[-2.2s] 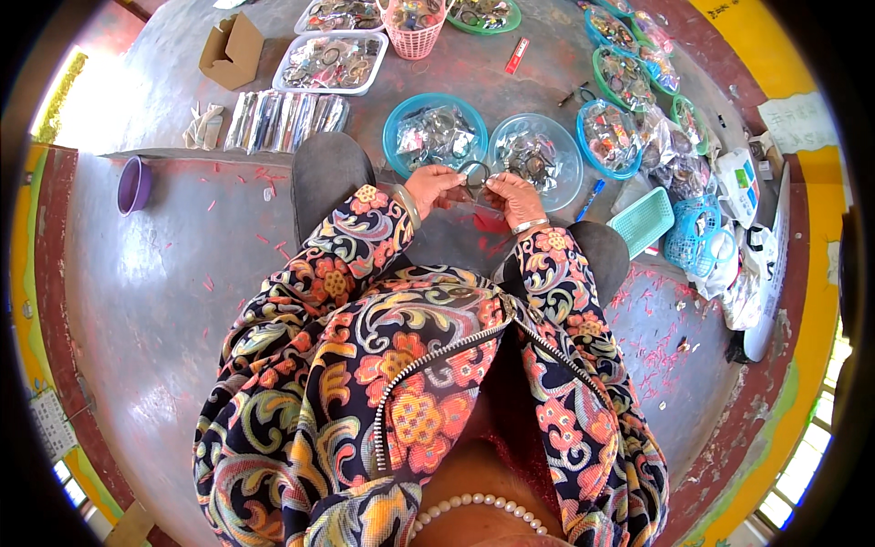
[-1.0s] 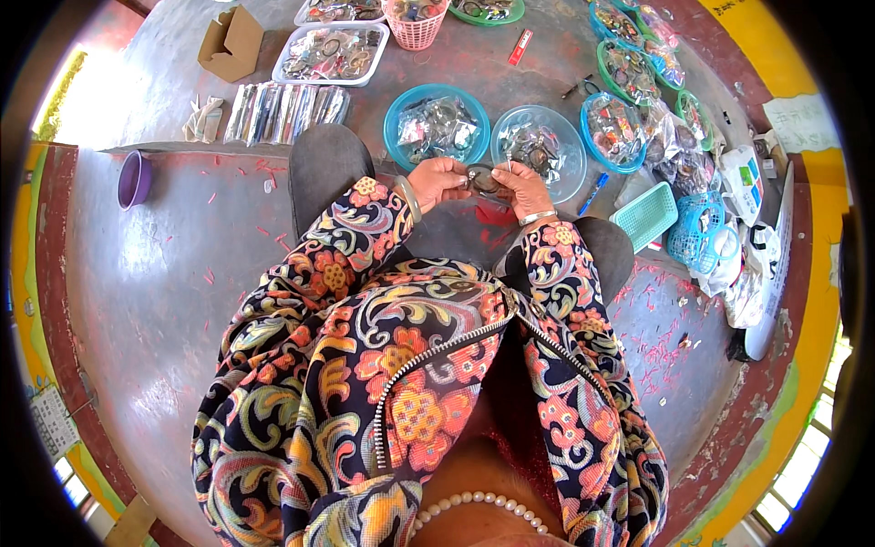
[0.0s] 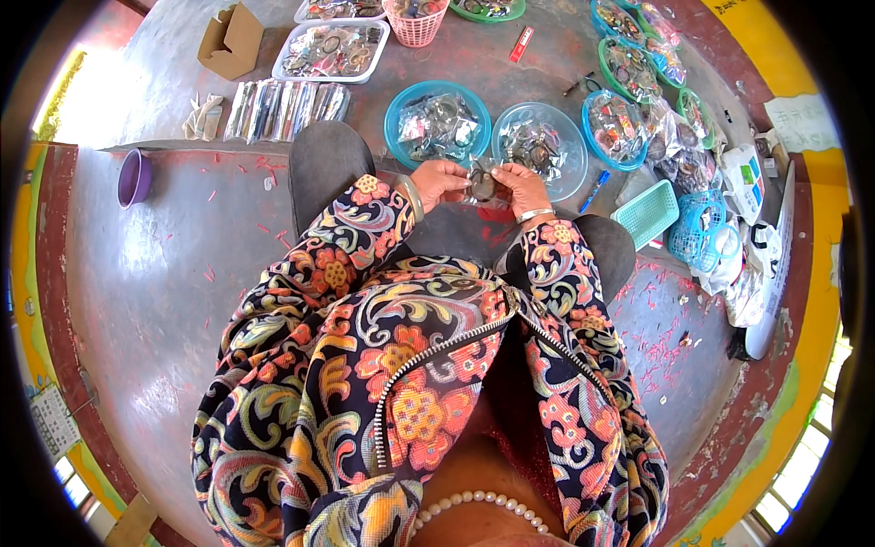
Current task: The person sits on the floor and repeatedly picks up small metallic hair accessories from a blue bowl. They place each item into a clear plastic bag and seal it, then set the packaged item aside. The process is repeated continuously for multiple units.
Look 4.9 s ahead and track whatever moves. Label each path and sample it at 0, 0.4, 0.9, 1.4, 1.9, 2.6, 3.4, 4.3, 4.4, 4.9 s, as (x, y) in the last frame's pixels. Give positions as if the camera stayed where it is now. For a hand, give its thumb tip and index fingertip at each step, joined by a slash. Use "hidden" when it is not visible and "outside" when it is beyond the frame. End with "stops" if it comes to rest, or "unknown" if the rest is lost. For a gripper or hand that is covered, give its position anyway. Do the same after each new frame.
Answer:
dark hair tie in clear plastic bag: (481, 185) (476, 189) (470, 196) (467, 195) (466, 203) (461, 207) (461, 202) (467, 192) stops
right hand: (497, 171)/(495, 170) (493, 175)/(490, 174) (493, 174)/(488, 175) (491, 170)/(485, 174) (484, 179)/(481, 178) (479, 187)/(477, 177) (480, 180)/(478, 180) (487, 171)/(484, 175) stops

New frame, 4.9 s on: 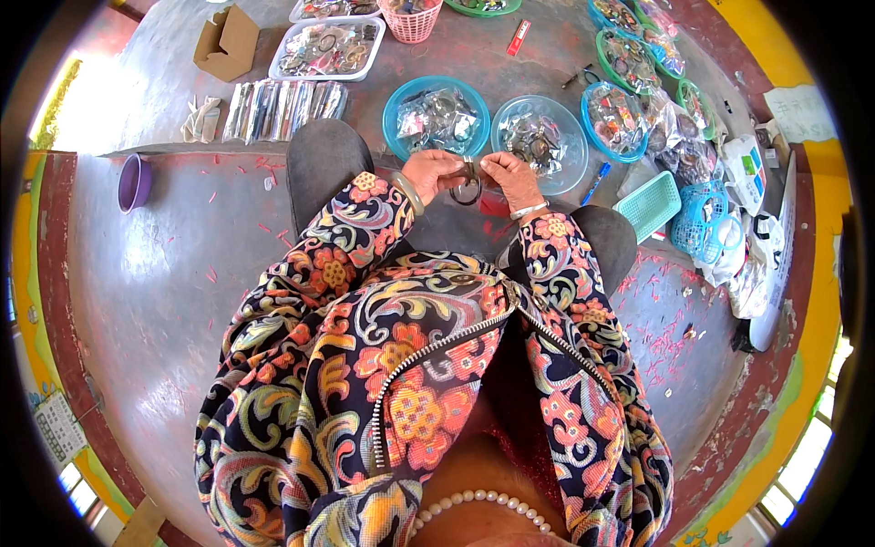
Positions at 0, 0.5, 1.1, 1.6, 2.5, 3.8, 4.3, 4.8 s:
dark hair tie in clear plastic bag: (466, 185) (481, 183) (478, 172) (475, 165) (484, 165) hidden hidden hidden
left hand: (457, 161)/(460, 161) (466, 171)/(466, 165) (460, 160)/(461, 160) (456, 154)/(455, 154) (461, 168)/(462, 176) (463, 216)/(452, 217) (457, 223)/(450, 221) (454, 221)/(447, 217)
right hand: (486, 162)/(482, 166) (485, 164)/(483, 167) (492, 166)/(490, 161) (488, 168)/(486, 168) (501, 164)/(499, 165) (570, 149)/(568, 152) (554, 160)/(551, 166) (546, 149)/(545, 152)

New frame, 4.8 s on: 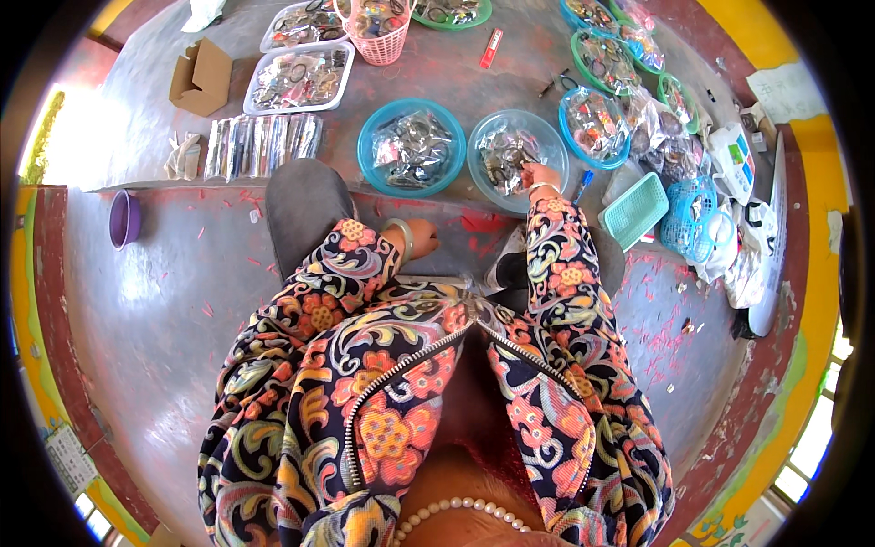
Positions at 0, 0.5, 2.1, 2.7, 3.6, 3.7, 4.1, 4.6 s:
dark hair tie in clear plastic bag: (520, 164) (456, 217) (450, 201) (448, 201) (449, 202) (449, 204) (447, 209) (444, 203)
left hand: (435, 244)/(430, 240) (451, 201)/(454, 198) (437, 191)/(438, 192) stops
right hand: (525, 162)/(524, 165) (482, 201)/(478, 208) (456, 193)/(454, 191) (456, 190)/(454, 189) (462, 183)/(458, 182) stops

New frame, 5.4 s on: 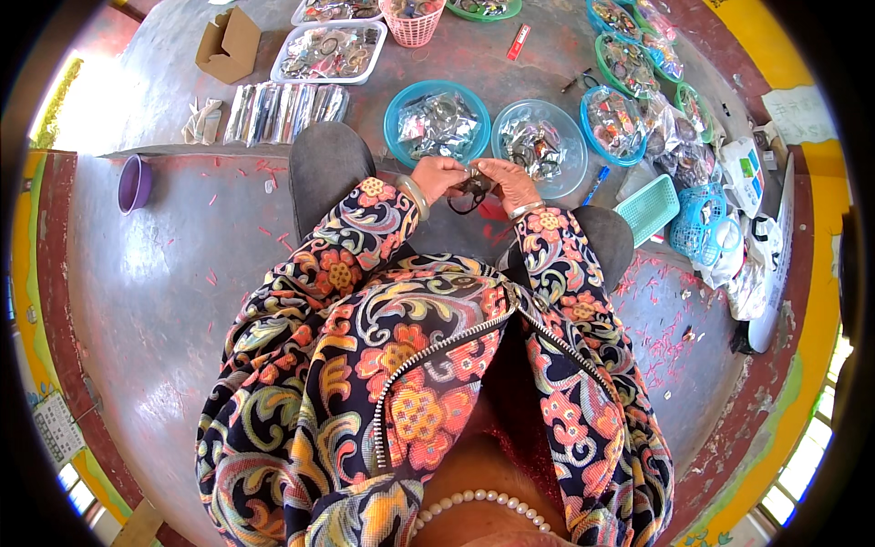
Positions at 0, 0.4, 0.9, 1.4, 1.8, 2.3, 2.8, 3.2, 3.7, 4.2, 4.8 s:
dark hair tie in clear plastic bag: (469, 193) (473, 192) (463, 179) (465, 183) (462, 179) (461, 146) (448, 145) hidden hidden hidden hidden
brown hair tie in clear plastic bag: hidden hidden hidden hidden hidden hidden hidden hidden hidden (525, 169) (485, 161)
left hand: (466, 173)/(466, 175) (468, 179)/(468, 179) (457, 161)/(457, 163) (464, 169)/(464, 171) (457, 163)/(457, 164) (451, 176)/(453, 173) (458, 179)/(463, 178) (454, 177)/(458, 177) (452, 185)/(456, 185) (454, 188)/(459, 189) (459, 149)/(467, 158)
right hand: (484, 164)/(476, 166) (485, 165)/(478, 169) (484, 166)/(479, 171) (481, 174)/(480, 174) (478, 176)/(476, 177) (480, 139)/(481, 142) (479, 134)/(476, 139) (580, 161)/(576, 164) (527, 169)/(530, 157) (522, 169)/(528, 170) (501, 161)/(502, 162)

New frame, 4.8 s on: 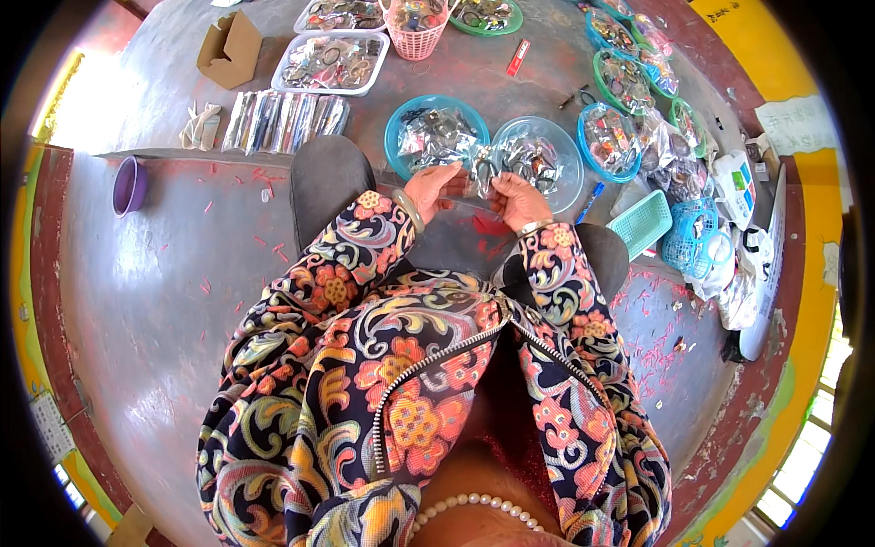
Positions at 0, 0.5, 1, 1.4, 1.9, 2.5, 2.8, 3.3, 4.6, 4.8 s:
brown hair tie in clear plastic bag: (483, 176) (477, 185) (473, 189) (473, 188) (472, 202) (473, 202) (471, 208) (470, 200) (475, 202) (477, 206)
left hand: (457, 164)/(465, 173) (465, 184)/(468, 179) (460, 181)/(464, 174) (463, 185)/(467, 177) (466, 190)/(470, 184) (469, 192)/(474, 185) (470, 197)/(475, 189) (467, 192)/(470, 186) (464, 196)/(467, 188) (465, 201)/(470, 194)
right hand: (498, 177)/(499, 177) (487, 194)/(486, 192) (487, 189)/(484, 191) (489, 189)/(486, 190) (487, 197)/(482, 198) (487, 192)/(481, 191) (481, 200)/(475, 198) (486, 187)/(482, 187) (493, 189)/(490, 187) (494, 188)/(492, 185)

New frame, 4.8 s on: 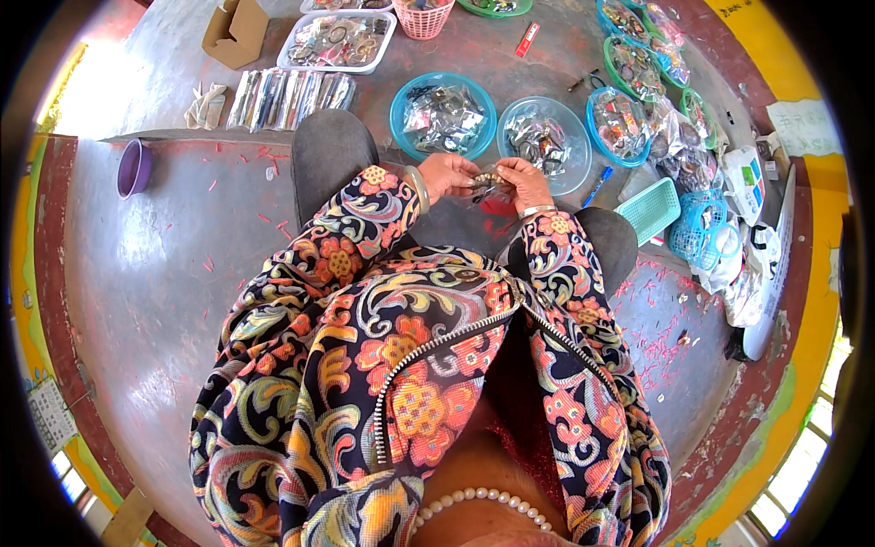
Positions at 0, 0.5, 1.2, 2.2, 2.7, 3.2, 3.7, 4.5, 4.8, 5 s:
right hand: (501, 167)/(500, 164) (498, 168)/(496, 162) (498, 174)/(495, 161) (495, 173)/(492, 175) (492, 176)/(488, 174) (492, 173)/(488, 174) (487, 180)/(487, 179) (492, 175)/(489, 172) (495, 173)/(495, 165) (495, 170)/(496, 161)

